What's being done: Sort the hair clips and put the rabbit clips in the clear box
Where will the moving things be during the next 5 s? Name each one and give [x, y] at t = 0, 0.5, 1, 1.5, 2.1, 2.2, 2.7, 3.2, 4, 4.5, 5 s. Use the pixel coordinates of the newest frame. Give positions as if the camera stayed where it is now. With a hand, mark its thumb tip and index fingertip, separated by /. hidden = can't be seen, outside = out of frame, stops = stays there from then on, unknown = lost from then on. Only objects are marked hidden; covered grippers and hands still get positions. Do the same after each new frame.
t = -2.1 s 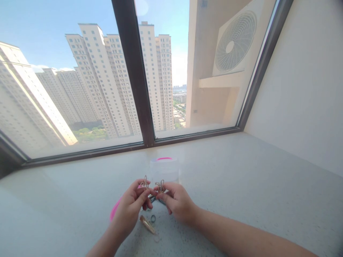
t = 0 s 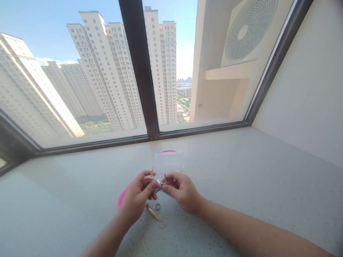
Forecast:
left hand: [157, 181]/[156, 177] [157, 182]/[156, 177] [157, 182]/[155, 178] [157, 182]/[154, 178] [157, 182]/[154, 178] [157, 182]/[154, 178] [158, 182]/[153, 179] [160, 186]/[156, 179] [159, 185]/[156, 184] [159, 184]/[157, 172] [158, 184]/[153, 166]
right hand: [162, 187]/[162, 185] [161, 188]/[163, 186] [161, 189]/[163, 187] [161, 191]/[163, 189] [160, 192]/[164, 189] [160, 192]/[164, 189] [158, 194]/[166, 189] [158, 194]/[169, 188] [159, 193]/[169, 186] [160, 195]/[169, 187] [160, 197]/[162, 180]

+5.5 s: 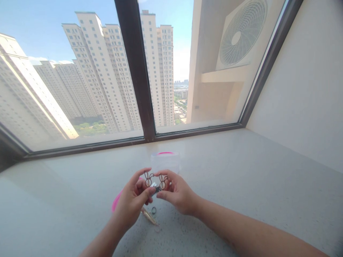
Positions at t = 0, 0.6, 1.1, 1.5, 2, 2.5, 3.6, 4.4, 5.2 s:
right hand: [157, 197]/[154, 177] [157, 195]/[156, 175] [157, 196]/[156, 175] [157, 197]/[155, 175] [156, 197]/[156, 172] [156, 196]/[157, 172] [154, 204]/[157, 173] [156, 203]/[154, 175] [155, 200]/[157, 173]

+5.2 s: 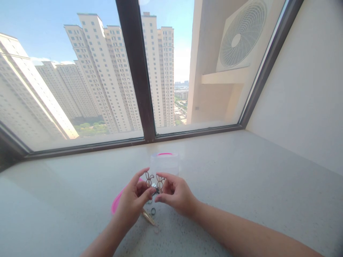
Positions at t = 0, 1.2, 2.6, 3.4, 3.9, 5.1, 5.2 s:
gold wire rabbit hair clip: [149, 181] [147, 180] [155, 184] [154, 184] [152, 184] [155, 186] [156, 185]
left hand: [155, 187]/[149, 170] [155, 186]/[154, 183] [158, 190]/[160, 191] [157, 187]/[159, 186] stops
right hand: [154, 201]/[156, 174] [156, 194]/[156, 181] [156, 193]/[151, 183] [158, 194]/[152, 182] [158, 192]/[157, 191] [161, 190]/[161, 194] [161, 188]/[161, 194]

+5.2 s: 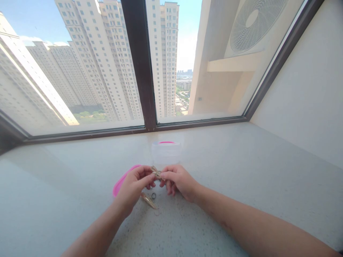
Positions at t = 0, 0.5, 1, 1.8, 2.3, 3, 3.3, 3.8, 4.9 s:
gold wire rabbit hair clip: [155, 172] [166, 162] [170, 158] [166, 154] stops
gold wire rabbit hair clip: [157, 173] [167, 163] [172, 159] [167, 154] stops
black snap hair clip: hidden [155, 178] [155, 178] [155, 178] [151, 180] [144, 162] [149, 167] [153, 170] [155, 176]
black snap hair clip: hidden [166, 182] [166, 182] [166, 182] [167, 179] [163, 174] [163, 175] [164, 175] [161, 175]
left hand: [157, 174]/[157, 173] [154, 170]/[153, 167] [154, 171]/[153, 167] [152, 170]/[151, 166] [149, 183]/[145, 185] [145, 165]/[143, 166] [150, 170]/[150, 169] [157, 176]/[153, 175] [159, 174]/[157, 177]
right hand: [161, 175]/[161, 180] [169, 163]/[165, 167] [171, 158]/[168, 161] [171, 162]/[167, 160] [164, 185]/[160, 178] [163, 177]/[162, 174] [160, 174]/[161, 178] [161, 174]/[161, 178] [159, 180]/[157, 178]

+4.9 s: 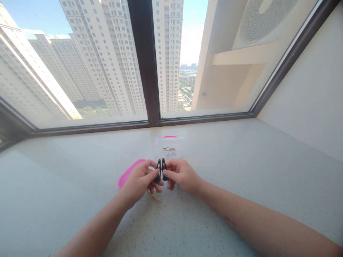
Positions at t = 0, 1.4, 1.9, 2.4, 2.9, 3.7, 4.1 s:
left hand: [162, 168]/[160, 171] [160, 172]/[159, 164] [159, 176]/[160, 164] [163, 171]/[161, 166] [163, 171]/[161, 165] [162, 172]/[162, 164] [161, 174]/[162, 165]

